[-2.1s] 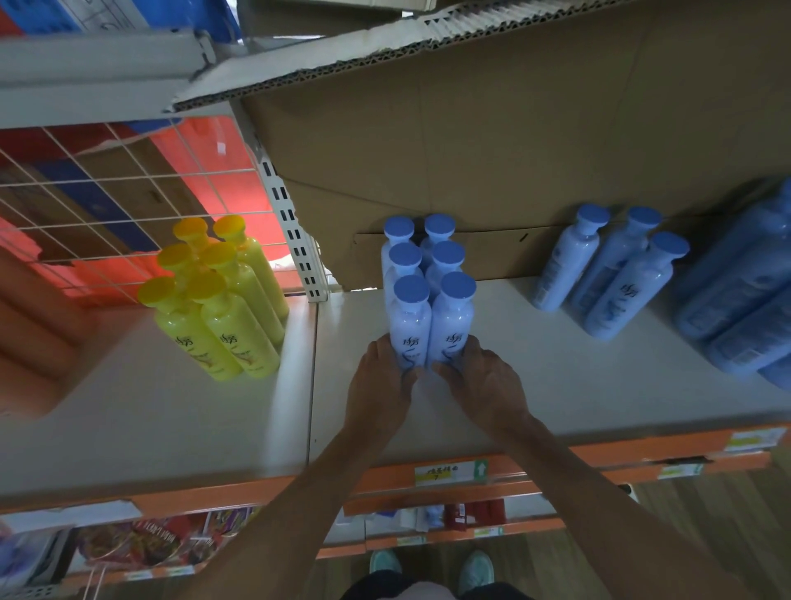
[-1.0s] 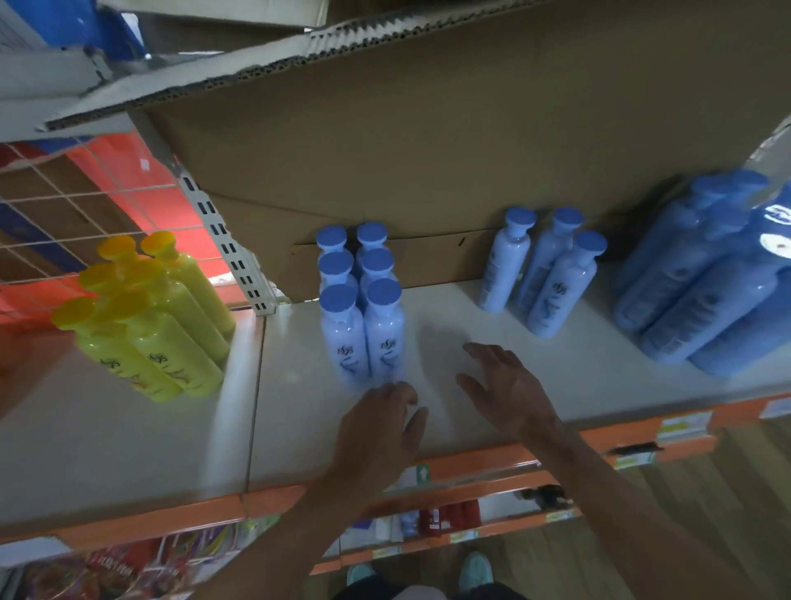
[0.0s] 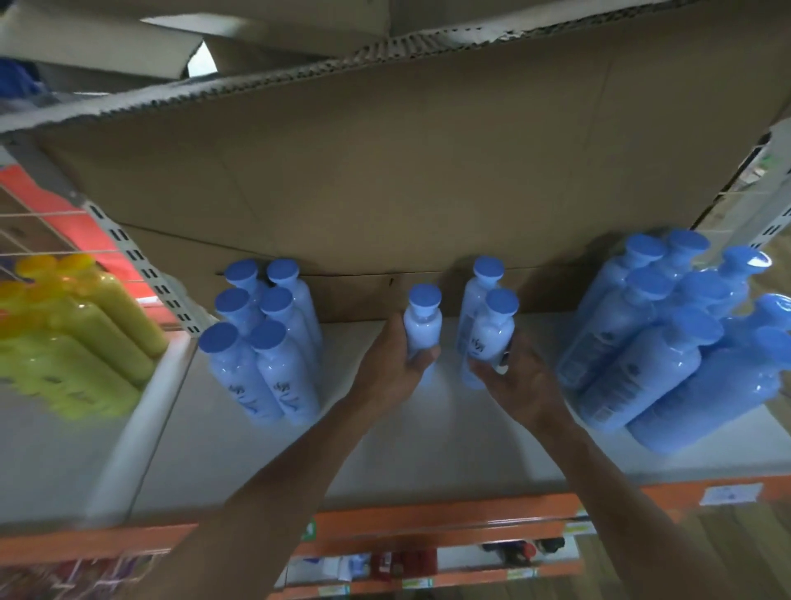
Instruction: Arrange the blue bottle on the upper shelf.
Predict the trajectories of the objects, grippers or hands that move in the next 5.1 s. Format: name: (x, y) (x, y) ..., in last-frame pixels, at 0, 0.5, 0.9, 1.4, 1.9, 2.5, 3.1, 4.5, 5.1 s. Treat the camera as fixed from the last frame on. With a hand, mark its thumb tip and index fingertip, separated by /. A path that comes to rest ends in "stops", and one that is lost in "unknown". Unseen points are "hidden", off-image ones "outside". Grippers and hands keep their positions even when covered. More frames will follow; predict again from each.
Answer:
small blue bottle: (423, 329) (364, 383) (338, 393) (340, 375) (345, 369) (333, 332) (333, 330) (324, 335) (324, 328)
small blue bottle: (489, 338) (413, 345) (344, 309) (334, 302) (332, 281) stops
left hand: (437, 347)/(414, 317) (383, 406)/(362, 367) (366, 416)/(335, 377) (362, 401)/(338, 369) (362, 401)/(344, 369) (354, 422)/(331, 357) (357, 367)/(324, 358) (365, 421)/(331, 365) (427, 392)/(417, 347)
right hand: (471, 359)/(495, 343) (406, 376)/(415, 354) (341, 341)/(350, 317) (334, 339)/(353, 319) (354, 410)/(355, 370) (331, 370)/(360, 345) (366, 339)/(359, 331) (334, 370)/(349, 350) (484, 350)/(494, 345)

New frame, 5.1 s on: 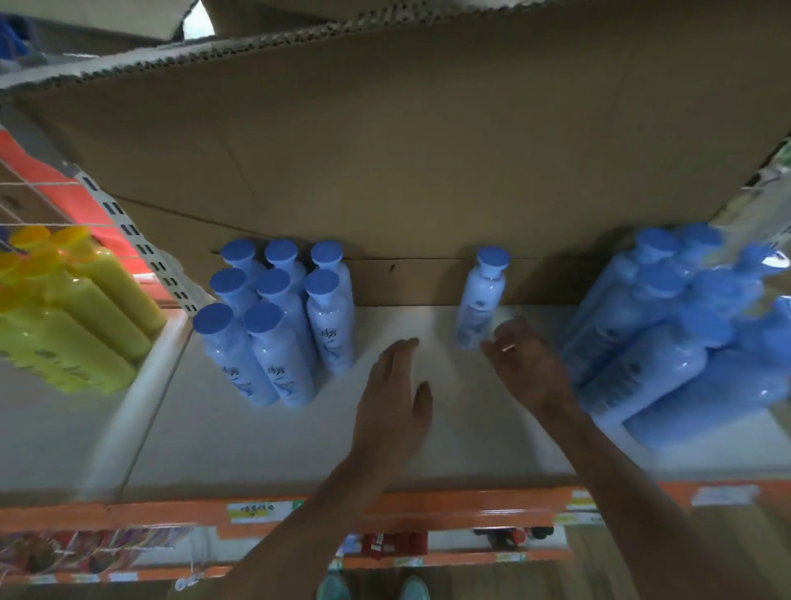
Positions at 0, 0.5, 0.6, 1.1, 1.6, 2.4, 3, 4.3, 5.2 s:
small blue bottle: (481, 298) (450, 317) (424, 331) (360, 356) (353, 356) (325, 350) stops
large blue bottle: (614, 328) (614, 328) (614, 328) (614, 328) (614, 328) (614, 328) (614, 328) (611, 315) (520, 333)
large blue bottle: (646, 370) (646, 370) (646, 370) (646, 370) (646, 370) (646, 370) (646, 370) (657, 363) (586, 356)
left hand: (423, 382)/(416, 336) (387, 422)/(373, 374) (386, 424)/(369, 371) (381, 398)/(347, 362) (373, 378)/(348, 351) (327, 425)/(311, 389) (386, 442)/(387, 409) (608, 360)/(609, 319) (528, 372)/(516, 322)
right hand: (484, 342)/(494, 336) (432, 347)/(444, 317) (405, 367)/(421, 344) (370, 392)/(374, 366) (356, 404)/(363, 376) (325, 401)/(347, 368) (419, 405)/(423, 366) (609, 412)/(655, 391) (556, 393)/(580, 346)

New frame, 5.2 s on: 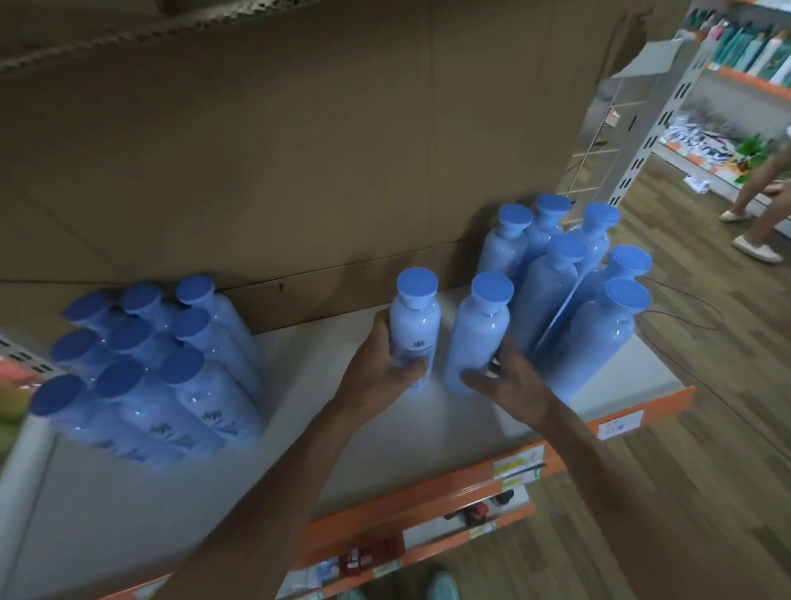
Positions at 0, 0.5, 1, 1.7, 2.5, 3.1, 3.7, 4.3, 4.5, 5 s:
large blue bottle: (414, 327) (370, 305) (366, 312) (362, 321) (349, 281) (355, 277) (360, 278) stops
large blue bottle: (477, 334) (419, 303) (413, 301) (408, 310) (391, 268) (402, 267) (403, 269) stops
left hand: (427, 363)/(409, 317) (397, 339)/(370, 309) (398, 352)/(353, 311) (373, 366)/(352, 320) (368, 320)/(341, 302) (371, 319)/(347, 302) (377, 316)/(349, 297) (380, 320)/(350, 300) (379, 360)/(342, 327) (567, 388)/(531, 345)
right hand: (462, 374)/(474, 325) (390, 344)/(429, 312) (391, 355)/(427, 317) (412, 357)/(415, 313) (377, 321)/(397, 285) (389, 318)/(405, 282) (388, 322)/(403, 281) (397, 328)/(407, 294) (423, 354)/(432, 317) (572, 419)/(559, 411)

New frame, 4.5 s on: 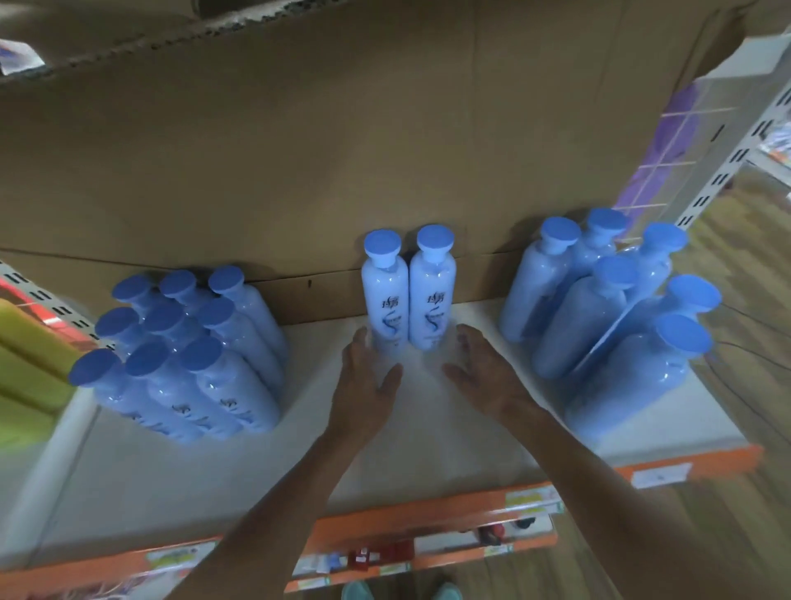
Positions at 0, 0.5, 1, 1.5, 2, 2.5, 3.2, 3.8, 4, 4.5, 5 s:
large blue bottle: (633, 377) (633, 377) (595, 380) (449, 373) (406, 362) (412, 366) (398, 364) (396, 363) (397, 355) (388, 326) (389, 324)
large blue bottle: (667, 307) (667, 307) (667, 307) (635, 354) (511, 358) (472, 348) (472, 365) (453, 357) (452, 349) (436, 321) (438, 322)
left hand: (398, 367)/(365, 330) (597, 430)/(562, 374) (610, 426)/(576, 394) (458, 421)/(457, 371) (418, 415)/(409, 349) (436, 416)/(397, 366) (420, 406)/(389, 371) (412, 417)/(390, 371) (414, 407)/(388, 370) (408, 378)/(379, 348) (410, 377)/(380, 346)
right hand: (444, 367)/(460, 329) (601, 462)/(587, 451) (632, 394)/(667, 351) (596, 393)/(611, 364) (480, 404)/(503, 359) (459, 400)/(477, 354) (462, 417)/(473, 361) (439, 416)/(458, 383) (438, 408)/(456, 377) (429, 378)/(446, 349) (428, 378)/(447, 350)

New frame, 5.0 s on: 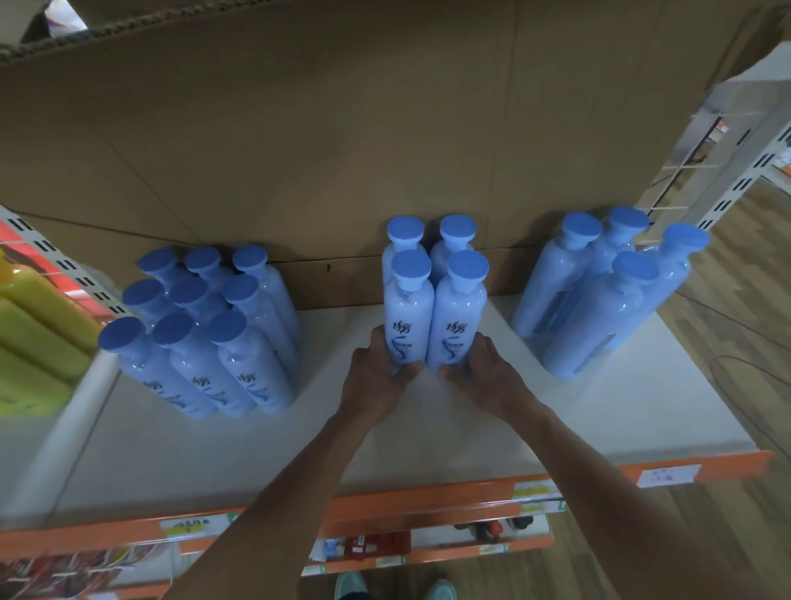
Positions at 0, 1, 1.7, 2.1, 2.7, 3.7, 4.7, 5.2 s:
large blue bottle: (409, 309) (413, 290) stops
large blue bottle: (457, 309) (465, 289) stops
large blue bottle: (598, 317) (598, 317) (608, 309) (570, 348) (429, 370) (419, 387) (411, 362) (407, 356)
large blue bottle: (664, 272) (664, 272) (670, 284) (642, 347) (497, 373) (484, 389) (468, 368) (462, 357)
left hand: (424, 365)/(395, 334) (569, 376)/(541, 331) (621, 346)/(576, 306) (581, 389)/(542, 350) (449, 411)/(416, 357) (424, 435)/(412, 375) (434, 404)/(396, 366) (424, 401)/(393, 363)
right hand: (441, 367)/(461, 341) (645, 384)/(638, 365) (618, 305)/(647, 287) (597, 371)/(627, 345) (456, 396)/(497, 364) (471, 431)/(482, 378) (448, 412)/(468, 370) (441, 398)/(466, 353)

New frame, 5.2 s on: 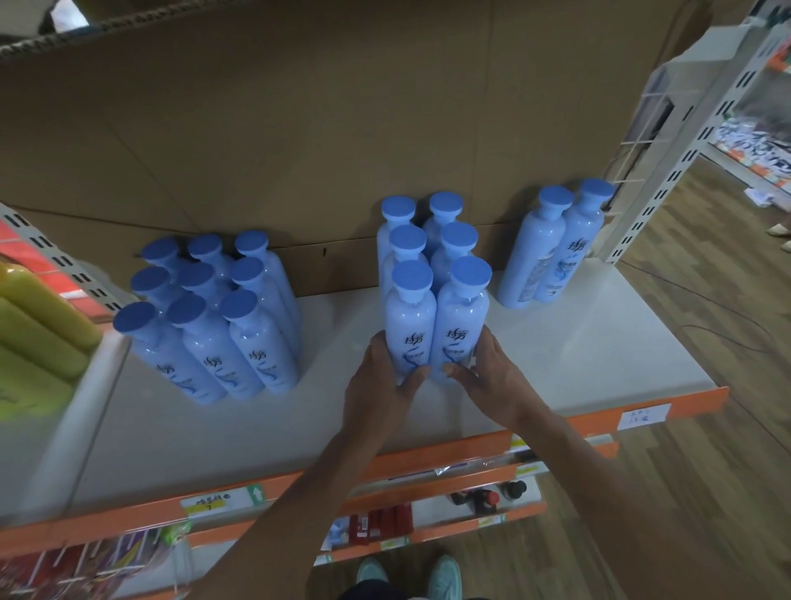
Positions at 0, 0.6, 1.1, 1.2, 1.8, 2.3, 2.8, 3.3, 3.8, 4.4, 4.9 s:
large blue bottle: (410, 320) (418, 305) stops
large blue bottle: (460, 318) (467, 300) stops
large blue bottle: (534, 247) (534, 247) (534, 247) (534, 240) (551, 277) (532, 371) (414, 363) (414, 363) (421, 373) (425, 369) (419, 364)
large blue bottle: (573, 241) (573, 241) (573, 241) (573, 241) (590, 266) (569, 334) (485, 360) (480, 360) stops
left hand: (426, 366)/(394, 335) (523, 399)/(502, 368) (552, 293)/(511, 266) (553, 280)/(508, 254) (572, 311)/(537, 285) (542, 408)/(517, 360) (442, 400)/(399, 369) (427, 412)/(401, 364) (432, 424)/(408, 373) (456, 415)/(421, 378) (443, 404)/(407, 371)
right hand: (441, 362)/(460, 320) (523, 368)/(542, 323) (589, 298)/(600, 256) (581, 284)/(589, 242) (572, 300)/(579, 266) (543, 380)/(556, 332) (477, 400)/(484, 349) (466, 401)/(479, 358) (466, 400)/(480, 361) (461, 405)/(478, 365) (461, 403)/(471, 359)

